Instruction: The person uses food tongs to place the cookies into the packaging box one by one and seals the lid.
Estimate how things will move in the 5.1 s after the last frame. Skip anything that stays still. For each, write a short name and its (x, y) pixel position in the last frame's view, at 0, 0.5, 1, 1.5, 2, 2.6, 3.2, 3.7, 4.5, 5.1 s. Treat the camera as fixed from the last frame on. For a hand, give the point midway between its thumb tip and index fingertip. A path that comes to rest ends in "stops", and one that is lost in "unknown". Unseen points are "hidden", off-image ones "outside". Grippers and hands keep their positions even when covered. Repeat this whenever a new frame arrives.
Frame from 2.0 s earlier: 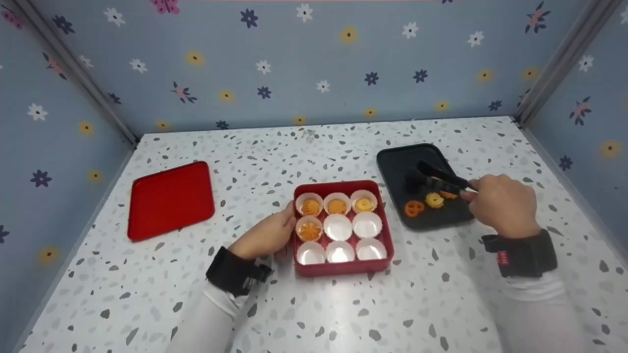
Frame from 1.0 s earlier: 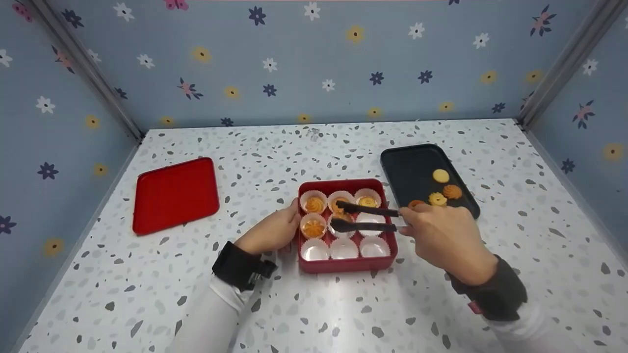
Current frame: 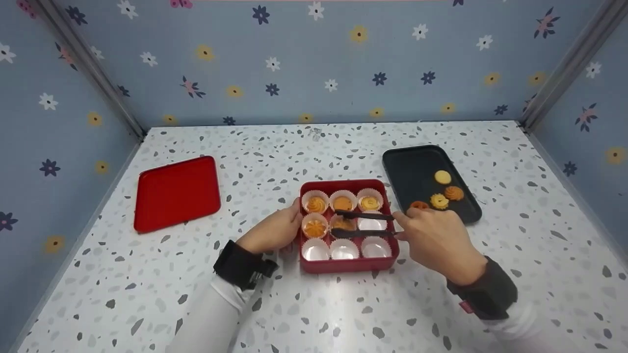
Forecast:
black-tipped food tongs: (391, 226) (395, 220) (473, 180) (490, 184) (487, 189) (481, 191) (479, 190) (469, 177) (450, 161) (446, 155)
right hand: (393, 221) (397, 216) (471, 178) (487, 184) (484, 191) (480, 195) (476, 192) (476, 178) (452, 144) (453, 135)

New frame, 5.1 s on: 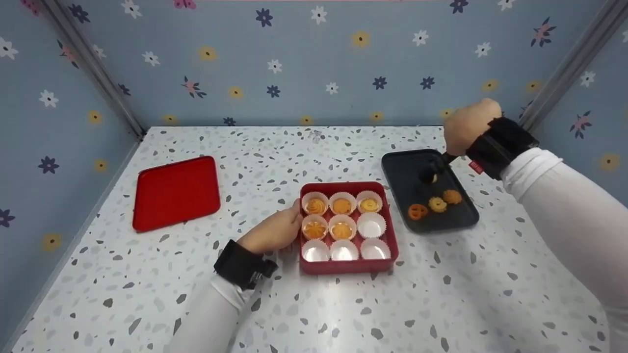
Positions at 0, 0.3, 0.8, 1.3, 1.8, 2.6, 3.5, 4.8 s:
black-tipped food tongs: (446, 159) (431, 159) (390, 197) (383, 210) (382, 210) (458, 177) (433, 185) (416, 176)
plain round yellow cookie: (434, 177) hidden hidden hidden hidden (370, 229) stops
pretzel-shaped cookie: (418, 211) (418, 211) (418, 211) (418, 211) (418, 211) (418, 211) (414, 209) (371, 197)
right hand: (453, 139) (445, 146) (410, 183) (394, 194) (399, 193) (468, 174) (444, 167) (432, 162)

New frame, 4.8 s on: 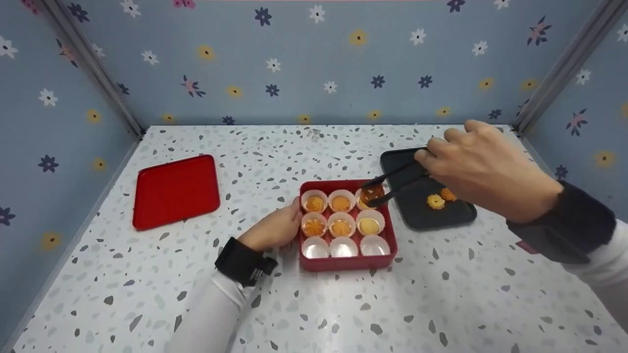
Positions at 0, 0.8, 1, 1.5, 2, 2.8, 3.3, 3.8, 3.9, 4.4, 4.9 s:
black-tipped food tongs: (414, 173) (347, 219) (341, 222) (335, 224) (335, 224) (372, 172) (469, 169) (487, 203) (489, 204) (485, 208) (485, 212)
pretzel-shaped cookie: (370, 194) (316, 240) (315, 243) (313, 245) (312, 248) (316, 252) stops
right hand: (430, 159) (362, 205) (357, 208) (350, 210) (350, 212) (394, 167) (470, 174) (486, 203) (488, 205) (484, 207) (483, 211)

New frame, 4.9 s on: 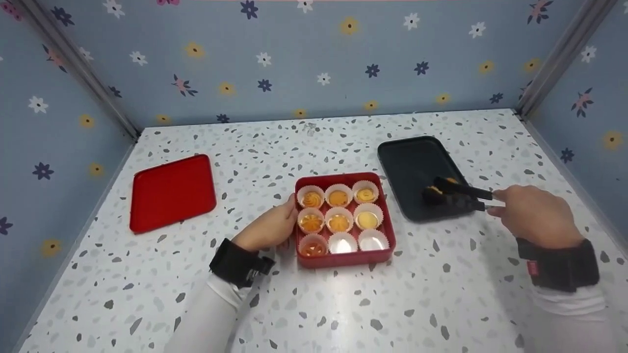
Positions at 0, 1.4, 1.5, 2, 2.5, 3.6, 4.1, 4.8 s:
black-tipped food tongs: (486, 201) (423, 186) (409, 198) (386, 224) (387, 226) (489, 178) (510, 186) (505, 190)
yellow flower-shaped cookie: (434, 191) (362, 193) (352, 209) (340, 240) (340, 243) stops
right hand: (483, 200) (429, 186) (413, 197) (392, 218) (393, 219) (490, 178) (510, 187) (504, 192)

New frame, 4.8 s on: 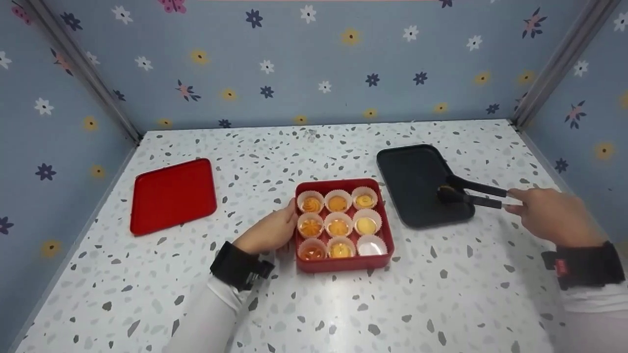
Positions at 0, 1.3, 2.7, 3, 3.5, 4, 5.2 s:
black-tipped food tongs: (501, 198) (473, 190) (422, 229) (420, 228) (424, 227) (404, 225) (396, 202)
round orange ridged cookie: (444, 189) (407, 186) (371, 243) (368, 241) (372, 241) (373, 243) (372, 247)
right hand: (500, 200) (474, 188) (425, 224) (420, 221) (425, 220) (420, 215) (411, 197)

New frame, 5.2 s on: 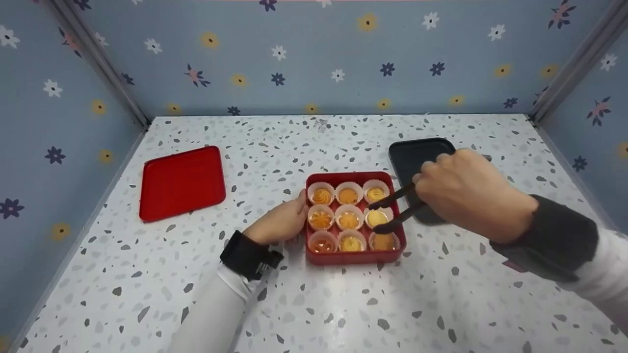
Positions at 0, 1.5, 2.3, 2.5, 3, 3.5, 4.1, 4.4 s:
black-tipped food tongs: (413, 197) (485, 157) (520, 175) (521, 173) (513, 188) (511, 182) (516, 192) (516, 192)
right hand: (430, 192) (486, 160) (513, 185) (514, 183) (510, 194) (483, 180) (386, 194) (383, 197)

